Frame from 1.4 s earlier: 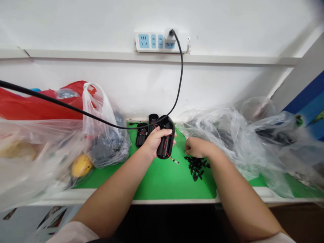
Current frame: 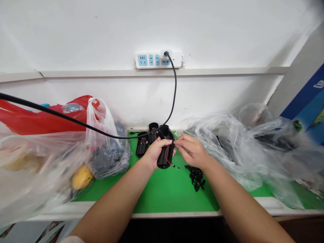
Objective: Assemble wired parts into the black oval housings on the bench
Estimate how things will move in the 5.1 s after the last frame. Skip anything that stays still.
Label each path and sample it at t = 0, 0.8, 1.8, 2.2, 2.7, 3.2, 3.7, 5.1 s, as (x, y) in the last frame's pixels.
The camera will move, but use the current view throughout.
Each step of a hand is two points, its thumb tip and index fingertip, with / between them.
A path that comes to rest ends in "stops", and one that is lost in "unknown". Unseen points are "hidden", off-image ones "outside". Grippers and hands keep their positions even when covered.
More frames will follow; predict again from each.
left hand: (172, 142)/(170, 141) (171, 141)/(170, 140) (172, 141)/(167, 134) (176, 145)/(171, 132) (174, 143)/(169, 134) stops
right hand: (179, 148)/(173, 145) (178, 145)/(174, 142) (177, 140)/(176, 138) (179, 143)/(176, 143) (177, 143)/(176, 138) (178, 143)/(176, 142) (178, 143)/(175, 142) (172, 148)/(168, 144)

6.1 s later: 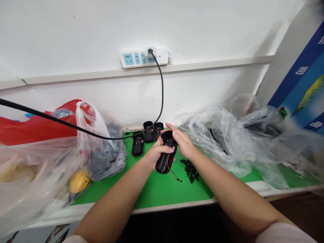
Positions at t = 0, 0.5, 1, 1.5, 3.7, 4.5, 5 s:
black oval housing with wires: (166, 153) (168, 147) (169, 140) (170, 140) hidden hidden hidden
black oval housing with wires: (138, 144) (138, 144) (138, 144) (138, 144) (133, 144) (148, 136) (156, 129)
right hand: (174, 131)/(167, 123) (171, 134)/(168, 125) (171, 135)/(168, 125) (173, 134)/(170, 125) (130, 156)/(139, 142) (149, 159)/(157, 138) (165, 139)/(162, 128)

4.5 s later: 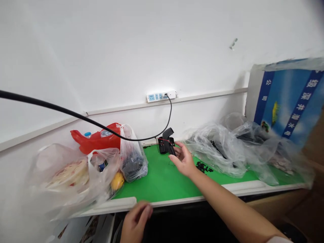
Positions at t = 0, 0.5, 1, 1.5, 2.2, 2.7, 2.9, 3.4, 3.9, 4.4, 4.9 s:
black oval housing with wires: (169, 142) (172, 139) (172, 143) (173, 148) (173, 146) (174, 150) stops
small black clip: hidden hidden hidden hidden hidden hidden hidden (200, 161) (188, 148) (180, 146) (180, 147)
left hand: (151, 208)/(153, 211) (177, 143)/(172, 139) (178, 147)/(172, 141) (175, 146)/(178, 146) (175, 146)/(177, 147) (179, 147)/(177, 146) (179, 148)/(178, 147) (179, 149)/(178, 148) (178, 148)/(176, 146) (178, 147)/(174, 144) (178, 147)/(174, 144)
right hand: (171, 157)/(174, 145) (178, 147)/(176, 139) (177, 146)/(176, 141) (182, 146)/(179, 145) (176, 163)/(173, 163) (194, 156)/(198, 158) (202, 159)/(200, 159) (202, 163)/(201, 162) (188, 150)/(189, 150) (182, 146)/(180, 146) (180, 147)/(180, 147)

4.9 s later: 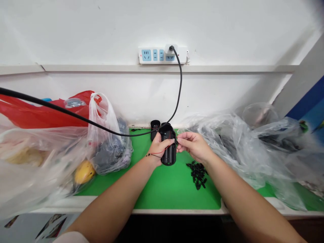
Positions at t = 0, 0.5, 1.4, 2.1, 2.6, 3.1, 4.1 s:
black oval housing with wires: (168, 145) (168, 146) (166, 146) (166, 147) (175, 158) (181, 149) (180, 147)
left hand: (175, 140)/(169, 133) (176, 141)/(169, 133) (172, 141)/(165, 129) (172, 143)/(167, 131) (186, 158)/(181, 140) (190, 166)/(187, 148) (188, 158)/(183, 146)
right hand: (178, 140)/(177, 140) (177, 141)/(177, 141) (173, 145)/(170, 148) (172, 148)/(169, 146) (185, 133)/(174, 129) (185, 130)/(179, 137) (192, 131)/(173, 134)

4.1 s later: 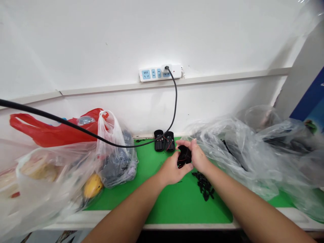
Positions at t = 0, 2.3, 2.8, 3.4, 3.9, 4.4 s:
black oval housing with wires: (170, 141) (170, 141) (167, 142) (161, 146) (155, 143) (155, 143)
right hand: (193, 139)/(176, 143) (174, 147)/(175, 142) (165, 146)/(171, 141) (168, 150)/(169, 142) (165, 157)/(167, 162) (165, 157)/(166, 159)

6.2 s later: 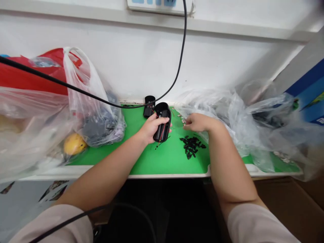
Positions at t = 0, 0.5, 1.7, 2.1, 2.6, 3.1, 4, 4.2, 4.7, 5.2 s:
black oval housing with wires: (162, 123) (160, 125) (157, 124) (157, 123) (156, 122) (156, 121) (151, 121) (151, 121) (155, 123) (155, 122)
small black clip: hidden (186, 137) (173, 119) (168, 117) (166, 116) (165, 116) (159, 117) (160, 118) hidden hidden
left hand: (169, 120)/(166, 118) (167, 121)/(164, 120) (162, 118)/(159, 114) (162, 117)/(157, 112) (161, 115)/(154, 108) (163, 116)/(155, 107) (158, 116)/(151, 109) (158, 117)/(151, 107) (161, 120)/(154, 107) (161, 118)/(156, 109)
right hand: (186, 129)/(191, 131) (190, 139)/(186, 136) (175, 120)/(173, 117) (170, 116)/(168, 114) (167, 115)/(166, 115) (165, 116)/(164, 115) (159, 120)/(160, 128) (159, 122)/(159, 127) (162, 124)/(160, 126) (165, 116)/(161, 118)

